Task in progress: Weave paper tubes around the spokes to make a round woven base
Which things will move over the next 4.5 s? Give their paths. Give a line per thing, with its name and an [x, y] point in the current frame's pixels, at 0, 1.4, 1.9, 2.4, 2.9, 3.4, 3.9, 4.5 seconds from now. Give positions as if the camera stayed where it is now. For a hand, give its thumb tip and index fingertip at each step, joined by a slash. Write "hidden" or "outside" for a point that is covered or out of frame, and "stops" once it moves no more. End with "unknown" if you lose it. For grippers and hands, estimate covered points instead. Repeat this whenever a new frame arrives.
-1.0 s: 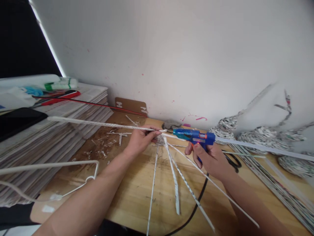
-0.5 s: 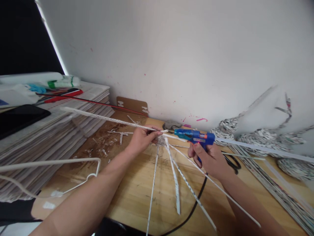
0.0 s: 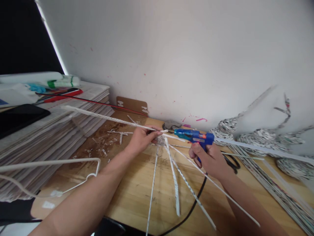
right hand: [192, 143]/[193, 155] [194, 141]/[187, 148] [196, 141]/[188, 149] [195, 140]/[188, 149] [195, 140]/[188, 148] [196, 140]/[188, 149] [194, 141]/[188, 150] [191, 143]/[189, 152]

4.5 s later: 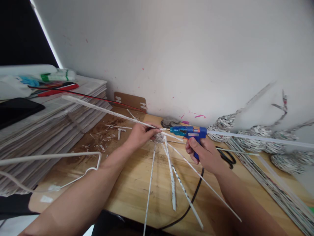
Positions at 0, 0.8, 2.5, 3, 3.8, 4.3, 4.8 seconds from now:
blue hot glue gun: [190, 132] [189, 135] hidden hidden hidden hidden [136, 120]
woven paper base with spokes: [159, 138] [158, 138] [152, 118] [156, 118] [158, 130] [158, 133] [159, 137]
long thin paper tube: [222, 149] [222, 149] [222, 149] [222, 149] [222, 149] [224, 149] [221, 133]
left hand: [162, 130]/[161, 129] [161, 130]/[160, 130] [154, 104]/[152, 102] [156, 104]/[154, 103] [163, 122]/[160, 120] [160, 126]/[158, 124] [161, 131]/[161, 130]

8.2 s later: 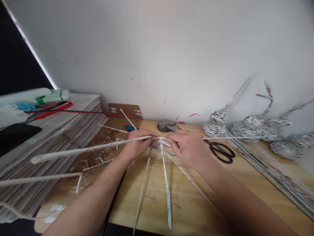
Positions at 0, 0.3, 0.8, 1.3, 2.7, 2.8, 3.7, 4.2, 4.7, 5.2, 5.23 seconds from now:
woven paper base with spokes: [156, 144] [157, 144] [157, 144] [158, 144] [160, 146] [160, 146] [160, 146] [154, 137] [164, 136] [180, 145] [179, 145]
long thin paper tube: [218, 138] [218, 137] [215, 138] [215, 148] [214, 143] [215, 146] [227, 161] [224, 155] [232, 185] [258, 172] [257, 169]
left hand: [158, 138]/[159, 137] [158, 138]/[159, 138] [158, 138]/[158, 138] [159, 139]/[160, 140] [161, 141]/[162, 141] [161, 142]/[161, 141] [159, 141]/[161, 142] [152, 129]/[152, 130] [165, 127]/[161, 125] [180, 136]/[173, 135] [180, 137]/[173, 135]
right hand: [170, 139]/[167, 143] [169, 140]/[166, 143] [168, 138]/[166, 140] [168, 140]/[166, 143] [166, 140]/[164, 142] [167, 141]/[165, 143] [167, 142]/[165, 144] [167, 139]/[170, 143] [171, 143]/[169, 137] [181, 137]/[183, 137] [181, 137]/[183, 137]

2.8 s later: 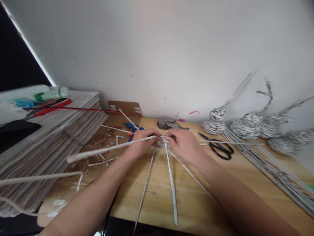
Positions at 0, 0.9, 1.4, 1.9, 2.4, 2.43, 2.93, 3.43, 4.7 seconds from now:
woven paper base with spokes: [160, 143] [160, 143] [155, 134] [164, 132] [179, 142] [179, 142] [178, 144] [177, 146] [171, 143]
long thin paper tube: [215, 142] [226, 157] [223, 150] [231, 179] [256, 167] [255, 164] [250, 163] [248, 141] [231, 180]
left hand: [161, 138]/[161, 138] [159, 138]/[161, 138] [153, 126]/[152, 127] [165, 123]/[161, 122] [180, 133]/[173, 132] [180, 133]/[173, 132] [178, 135]/[172, 133] [178, 138]/[173, 137] [173, 135]/[169, 135]
right hand: [167, 137]/[165, 140] [167, 139]/[165, 140] [168, 135]/[170, 139] [171, 140]/[169, 134] [181, 133]/[183, 134] [181, 134]/[183, 134] [180, 137]/[179, 131] [186, 131]/[183, 133] unknown

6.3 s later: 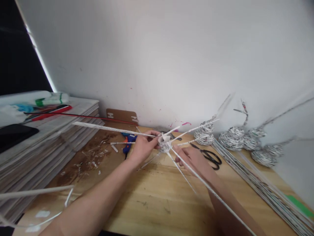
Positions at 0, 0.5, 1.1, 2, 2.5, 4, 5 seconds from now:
woven paper base with spokes: [164, 145] [167, 149] [170, 145] [181, 144] [186, 141] [169, 150] [168, 149]
long thin paper tube: [209, 187] [217, 193] [235, 183] [242, 199] [246, 191] [220, 193] [217, 192]
left hand: [163, 137]/[161, 136] [168, 141]/[164, 141] [167, 137]/[165, 138] [179, 134]/[176, 128] [170, 162]/[170, 155] [170, 141]/[165, 140] [164, 142]/[165, 143]
right hand: [174, 147]/[179, 158] [170, 145]/[169, 145] [169, 135]/[171, 138] [182, 131]/[182, 133] [188, 129]/[188, 133] [169, 141]/[168, 142] [167, 141]/[167, 141]

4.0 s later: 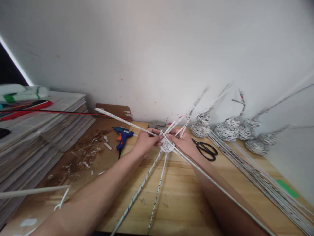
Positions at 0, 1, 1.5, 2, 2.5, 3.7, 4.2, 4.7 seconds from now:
long thin paper tube: [218, 186] [215, 185] [217, 188] [219, 189] [222, 187] [222, 191] [220, 190] [217, 192]
left hand: [167, 136]/[162, 135] [161, 137]/[162, 138] [162, 138]/[164, 137] [164, 140]/[161, 136] [164, 137]/[163, 135] [164, 141]/[168, 140] [162, 140]/[161, 133] [162, 139]/[160, 132]

